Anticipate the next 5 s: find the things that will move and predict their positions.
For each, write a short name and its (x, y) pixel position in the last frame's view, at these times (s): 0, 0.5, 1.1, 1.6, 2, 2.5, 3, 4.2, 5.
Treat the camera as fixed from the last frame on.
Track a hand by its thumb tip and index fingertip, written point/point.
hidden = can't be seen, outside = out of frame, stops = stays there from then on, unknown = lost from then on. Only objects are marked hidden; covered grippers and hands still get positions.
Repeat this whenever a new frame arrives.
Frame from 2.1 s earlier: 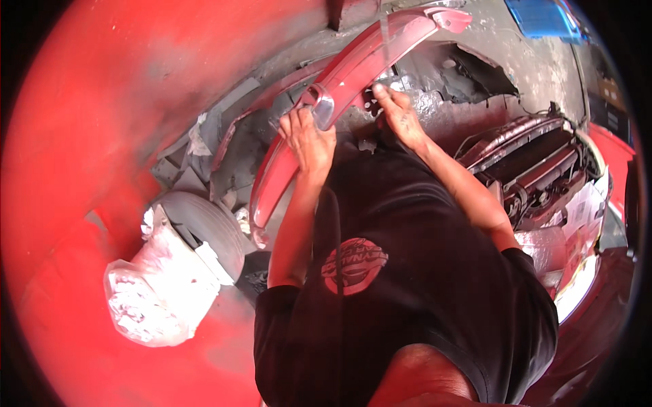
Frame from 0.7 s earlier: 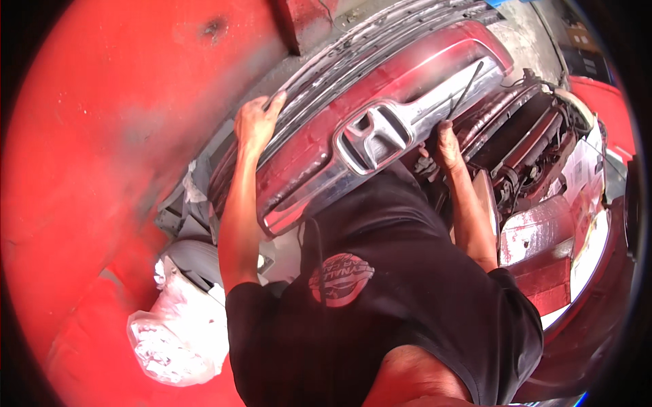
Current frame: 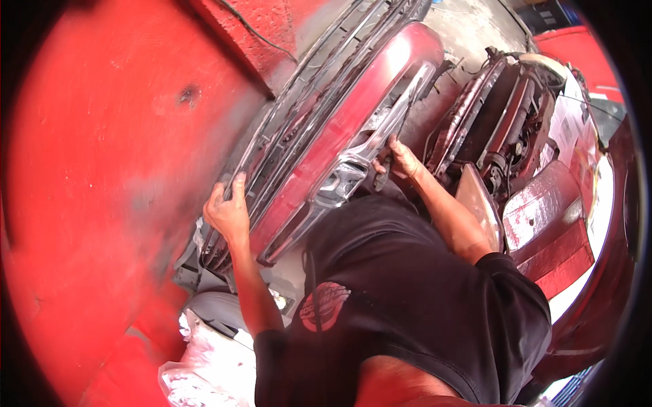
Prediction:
red and chrome Honda front grille: (321, 148) (321, 154) (327, 155) (309, 158) (303, 145) (294, 145) (308, 151) (309, 179) (315, 174)
long screwdriver with dark handle: (395, 137) (396, 147) (393, 143) (352, 139) (324, 123) (355, 134) (377, 141) (374, 152) (383, 150)
left hand: (241, 175)/(231, 181) (239, 176)/(232, 182) (253, 168)/(250, 177) (266, 195)/(266, 174) (280, 191)/(264, 171) (240, 177)/(233, 156) (250, 187)/(239, 167) (264, 172)/(251, 152) (267, 170)/(254, 143)
right hand: (397, 136)/(375, 149) (384, 158)/(367, 151) (368, 169)/(374, 177) (326, 154)/(336, 174) (303, 136)/(313, 153) (377, 115)/(361, 114) (369, 130)/(354, 129) (376, 138)/(365, 144) (386, 133)/(377, 139)

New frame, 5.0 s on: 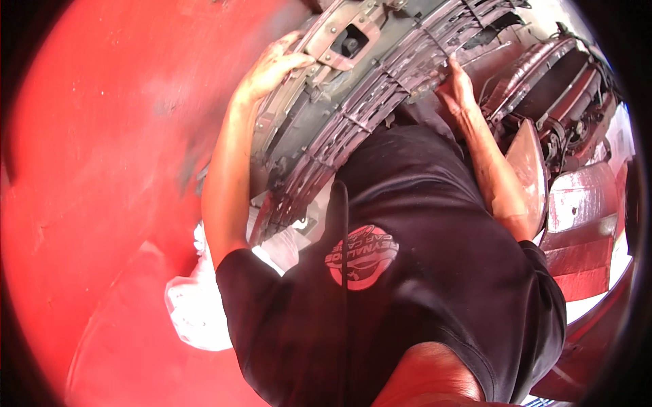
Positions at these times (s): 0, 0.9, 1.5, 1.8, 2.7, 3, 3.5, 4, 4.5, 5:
red and chrome Honda front grille: (367, 76) (384, 56) (381, 47) (373, 45) (387, 47) (388, 52) (383, 61) (381, 65) (376, 65) (368, 66)
long screwdriver with dark handle: (446, 71) (452, 75) (454, 70) (459, 69) (451, 71) (446, 72) (437, 75) (438, 75) (445, 75) (456, 79)
left hand: (311, 59)/(297, 34) (301, 69)/(297, 43) (294, 77)/(292, 47) (285, 82)/(275, 57) (305, 102)/(296, 66) (305, 109)/(293, 72) (310, 111)/(297, 73) (315, 115)/(303, 75) (299, 99)/(289, 63) (286, 80)/(276, 56)

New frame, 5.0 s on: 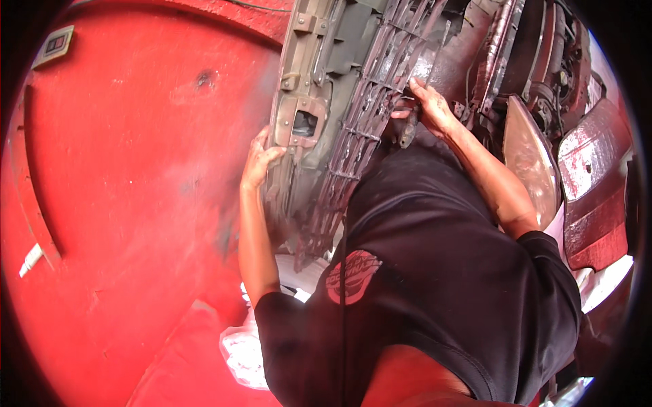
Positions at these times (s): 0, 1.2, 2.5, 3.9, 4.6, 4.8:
red and chrome Honda front grille: (341, 117) (344, 119) (348, 112) (364, 60) (477, 54) (555, 59)
long screwdriver with dark handle: (421, 97) (421, 108) (423, 101) hidden (493, 113) (554, 139)
left hand: (280, 151)/(267, 129) (289, 120)/(291, 106) (302, 137)/(293, 108) (313, 184)/(272, 122) (348, 94)/(360, 36) (447, 32)/outside
right hand: (410, 80)/(395, 80) (418, 80)/(407, 81) (415, 79)/(404, 76) (408, 72)/(398, 60) (491, 99)/(481, 96) (563, 128)/(561, 103)

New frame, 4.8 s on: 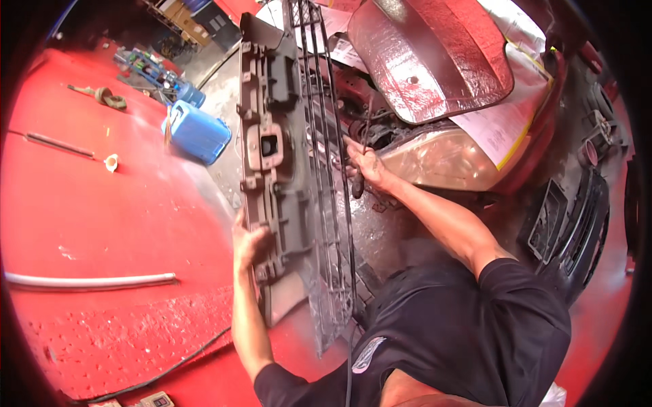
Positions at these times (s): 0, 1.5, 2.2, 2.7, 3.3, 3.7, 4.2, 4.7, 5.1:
red and chrome Honda front grille: (293, 153) (371, 98) (369, 96) (368, 95) (364, 98) (365, 99) (366, 98) (363, 99) (368, 96)
long screwdriver with dark handle: (363, 151) (440, 105) (420, 125) (394, 124) (388, 123) (387, 122) (387, 121) (392, 119) (419, 117)
left hand: (267, 230)/(254, 203) (363, 126)/(355, 114) (378, 135)/(370, 121) stops
right hand: (346, 148)/(339, 137) (432, 94)/(429, 94) (422, 121)/(423, 113) (387, 122)/(392, 128) (384, 128)/(388, 133) (384, 128)/(386, 133) (384, 127)/(388, 133) (392, 113)/(389, 117) (416, 112)/(414, 109)

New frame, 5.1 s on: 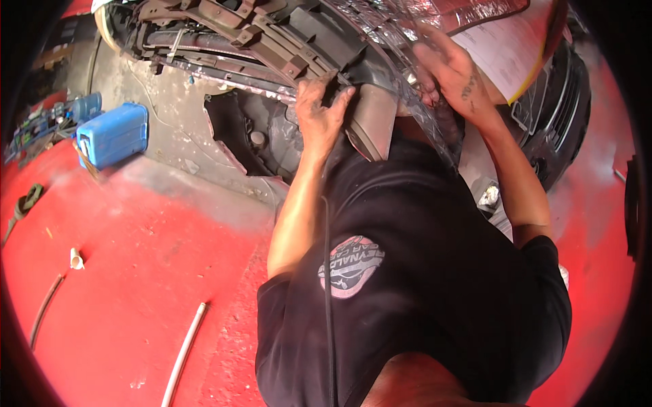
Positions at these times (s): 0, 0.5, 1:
long screwdriver with dark handle: (420, 66) (394, 86) (391, 89)
right hand: (418, 62)/(404, 47) (389, 89)/(372, 67) (374, 88)/(362, 70)

